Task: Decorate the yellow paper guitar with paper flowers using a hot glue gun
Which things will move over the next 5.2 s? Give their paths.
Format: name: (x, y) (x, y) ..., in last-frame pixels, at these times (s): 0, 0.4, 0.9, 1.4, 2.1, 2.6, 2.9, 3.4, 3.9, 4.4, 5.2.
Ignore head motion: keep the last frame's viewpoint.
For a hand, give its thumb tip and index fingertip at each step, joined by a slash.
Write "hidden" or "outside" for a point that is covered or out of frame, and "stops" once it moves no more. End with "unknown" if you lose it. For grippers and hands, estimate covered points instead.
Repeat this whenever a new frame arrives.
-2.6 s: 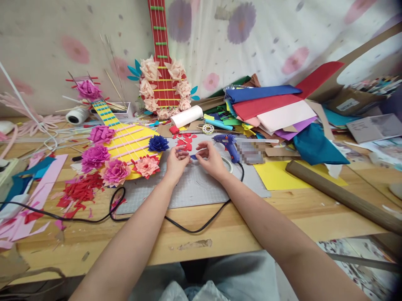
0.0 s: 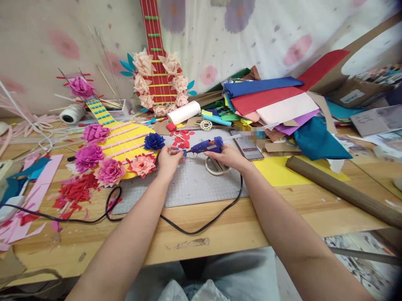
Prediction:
blue hot glue gun: (210, 146) (210, 146) (212, 144) (213, 143) (223, 146) (212, 142) (209, 135) (237, 136) (232, 133) (231, 136) (232, 139)
white-handled scissors: (215, 165) (215, 165) (215, 165) (215, 165) (215, 165) (203, 150) (203, 140) (209, 138) stops
right hand: (204, 153)/(209, 154) (204, 152)/(210, 155) (205, 151)/(210, 154) (207, 150)/(211, 150) (217, 158)/(224, 146) (214, 151)/(218, 146) (210, 140)/(214, 134) (229, 139)/(235, 140) (224, 137)/(234, 133) (220, 140)/(233, 142) (190, 149)/(194, 151)

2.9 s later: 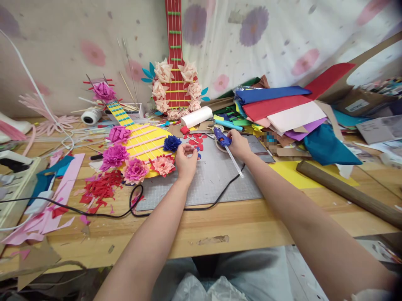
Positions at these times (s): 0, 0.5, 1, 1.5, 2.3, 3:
blue hot glue gun: (222, 138) (249, 139) (244, 137) (245, 139) stops
small blue paper petal: (199, 156) (200, 155) (203, 152) (206, 151) (208, 151) (207, 158)
left hand: (196, 150)/(191, 147) (199, 150)/(193, 147) (202, 153)/(196, 149) (204, 152)/(196, 150) (206, 156)/(200, 153) (108, 143)/(100, 139)
right hand: (222, 143)/(226, 138) (242, 142)/(247, 143) (236, 140)/(245, 137) (235, 144)/(247, 145) (208, 150)/(210, 153) (206, 158)/(209, 156)

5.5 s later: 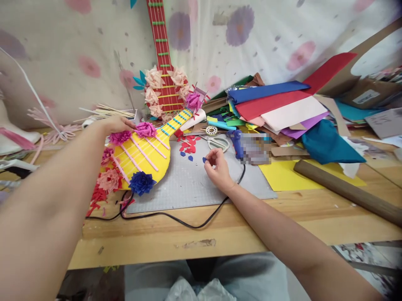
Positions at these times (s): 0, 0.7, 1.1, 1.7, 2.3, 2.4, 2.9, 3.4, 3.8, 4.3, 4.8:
yellow paper guitar with flowers: (146, 152) (151, 146) (151, 148) (147, 147) (147, 146) (147, 146) (147, 145) (147, 146) stops
small blue paper petal: (205, 160) (193, 164) (190, 161) (164, 162) (154, 166) (153, 168) (148, 170) hidden hidden hidden hidden
left hand: (137, 132)/(138, 128) (147, 123)/(149, 118) (142, 120)/(143, 115) (157, 171)/(151, 154) (141, 167)/(144, 154) (141, 168)/(143, 155) (141, 167)/(143, 157) (141, 166)/(142, 157) (141, 166)/(142, 157) (138, 164)/(139, 155) (121, 154)/(119, 146)
right hand: (205, 163)/(208, 158) (196, 165)/(197, 159) (190, 163)/(195, 156) (168, 161)/(164, 155) (158, 167)/(157, 157) (156, 169)/(154, 158) (149, 171)/(148, 160) (151, 171)/(149, 160) (152, 170)/(147, 161) (148, 171)/(146, 160) (171, 154)/(174, 146)

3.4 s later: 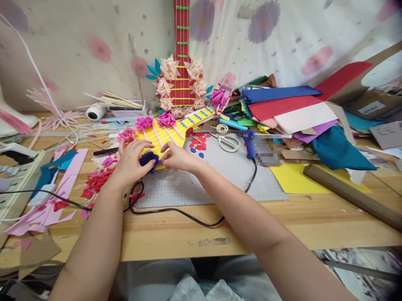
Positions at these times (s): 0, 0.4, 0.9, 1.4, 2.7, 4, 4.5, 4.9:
left hand: (153, 159)/(155, 150) (154, 159)/(154, 150) (151, 156)/(152, 147) (135, 145)/(133, 136) (198, 162)/(192, 153) (197, 161)/(193, 150) (199, 159)/(192, 153) (201, 156)/(194, 152)
right hand: (163, 164)/(162, 153) (164, 163)/(159, 154) (160, 164)/(158, 153) (184, 148)/(188, 140) (201, 163)/(204, 156) (206, 160)/(207, 151) (236, 158)/(242, 158) (239, 142)/(246, 140)

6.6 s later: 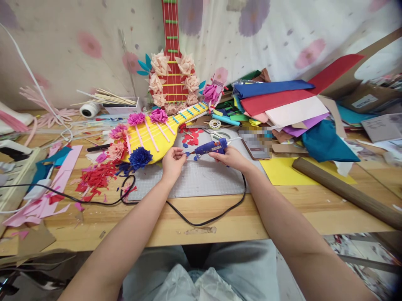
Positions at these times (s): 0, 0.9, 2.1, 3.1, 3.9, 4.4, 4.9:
blue hot glue gun: (213, 148) (219, 139) (217, 144) stops
small blue paper petal: (187, 154) (188, 154) (168, 144) (164, 161) (155, 166) hidden hidden
left hand: (186, 154)/(183, 151) (188, 154)/(183, 152) (170, 146)/(161, 148) (151, 165)/(137, 135) (144, 157)/(138, 129) (149, 160)/(148, 133) (149, 161)/(148, 140)
right hand: (208, 154)/(217, 159) (212, 142)/(214, 149) (172, 151)/(176, 149) (165, 158)/(174, 155) (157, 164)/(164, 155) (160, 164)/(167, 155) (152, 163)/(162, 155)

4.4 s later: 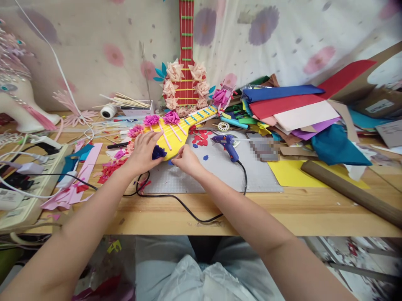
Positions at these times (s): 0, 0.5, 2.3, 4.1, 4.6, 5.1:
yellow paper guitar with flowers: (166, 135) (165, 134) (166, 133) (177, 121) stops

